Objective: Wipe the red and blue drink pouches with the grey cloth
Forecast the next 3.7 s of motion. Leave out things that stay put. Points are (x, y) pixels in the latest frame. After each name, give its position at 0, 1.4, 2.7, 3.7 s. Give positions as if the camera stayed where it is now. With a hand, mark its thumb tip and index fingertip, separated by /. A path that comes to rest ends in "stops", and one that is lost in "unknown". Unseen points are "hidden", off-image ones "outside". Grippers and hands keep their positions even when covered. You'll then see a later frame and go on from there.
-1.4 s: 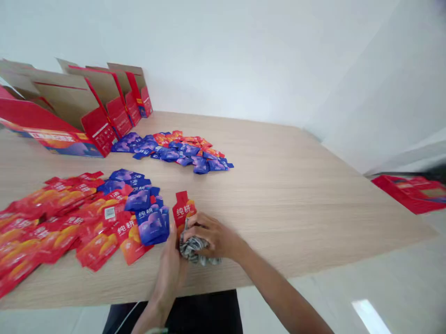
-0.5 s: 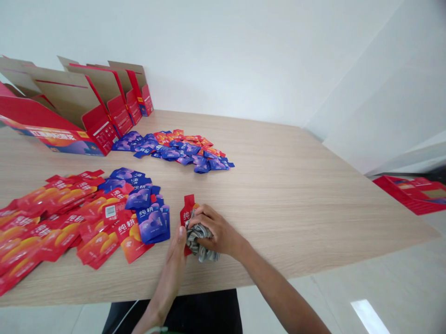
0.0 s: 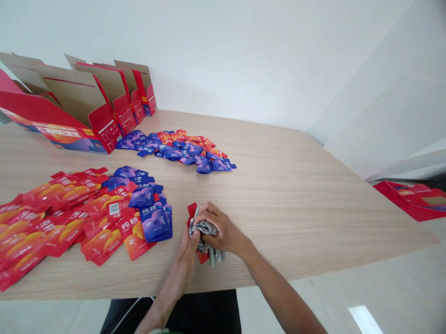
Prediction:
grey cloth: (207, 236) (211, 224) (212, 222) (222, 214)
red drink pouch: (199, 235) (188, 207) (160, 206) (162, 205)
left hand: (197, 230)/(197, 217) (183, 207)/(187, 193) (160, 205)/(162, 200) (203, 172)/(207, 168)
right hand: (200, 232)/(194, 227) (211, 216)/(204, 209) (213, 215)/(206, 208) (224, 205)/(218, 197)

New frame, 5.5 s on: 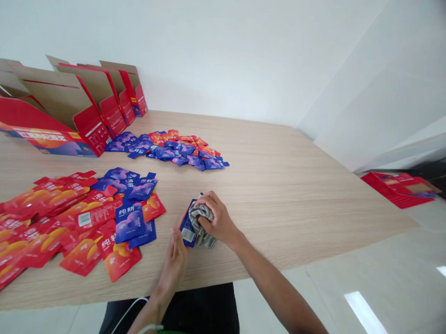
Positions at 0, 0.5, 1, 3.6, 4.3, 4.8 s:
grey cloth: (202, 222) (204, 218) (195, 235) (197, 231) (192, 237) (199, 225)
blue drink pouch: (190, 225) (192, 224) (193, 224) (195, 257) (187, 247) (188, 239)
right hand: (201, 215)/(194, 209) (203, 210)/(197, 204) (189, 233)/(183, 228) (195, 224)/(187, 217) (182, 240)/(180, 230) (196, 220)/(194, 214)

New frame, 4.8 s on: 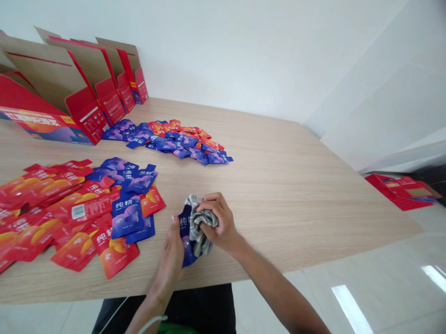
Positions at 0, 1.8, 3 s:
grey cloth: (201, 225) (197, 231) (199, 236)
blue drink pouch: (187, 237) (191, 251) (142, 191)
left hand: (174, 214)/(185, 213) (182, 217)/(193, 215) (151, 196)/(141, 178)
right hand: (198, 220)/(196, 212) (187, 226)/(186, 218) (188, 242)/(187, 230)

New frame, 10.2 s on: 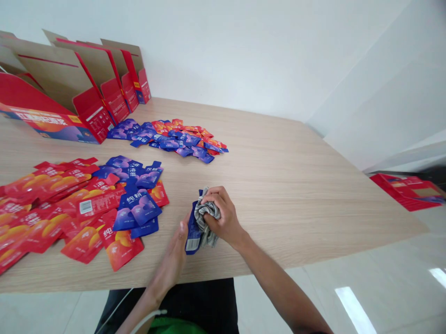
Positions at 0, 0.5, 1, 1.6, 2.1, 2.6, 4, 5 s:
grey cloth: (207, 218) (197, 231) (210, 213) (212, 214) (193, 236) (199, 227) (201, 221) (196, 226)
blue drink pouch: hidden (188, 215) (186, 225) (183, 226) (182, 212) hidden (191, 234) (174, 221)
right hand: (204, 210)/(200, 206) (187, 231)/(186, 224) (211, 205)/(205, 200) (210, 208)/(207, 204) (183, 242)/(180, 233) (189, 226)/(187, 217) (192, 217)/(191, 209) (190, 229)/(184, 228)

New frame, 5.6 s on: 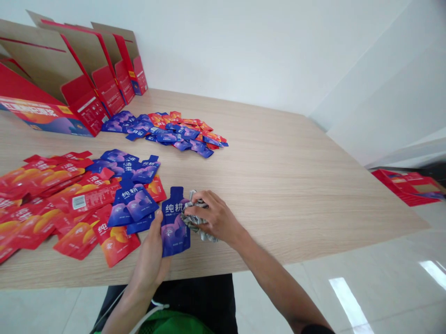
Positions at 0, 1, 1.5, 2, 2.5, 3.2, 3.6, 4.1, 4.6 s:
grey cloth: (197, 218) (194, 227) (193, 229) (200, 227) (211, 212) (209, 213) (207, 214) (212, 206) (212, 207)
blue drink pouch: (175, 225) (183, 222) (171, 200) (182, 204) (190, 206) (145, 187) (132, 183) stops
left hand: (163, 210)/(172, 201) (174, 213)/(184, 205) (165, 189)/(166, 182) unknown
right hand: (190, 218)/(184, 215) (183, 230)/(181, 226) (187, 235)/(184, 234) (190, 225)/(188, 224) (206, 209)/(202, 206) (204, 207)/(199, 204) (201, 210)/(196, 207) (208, 200)/(203, 195) (208, 200)/(203, 195)

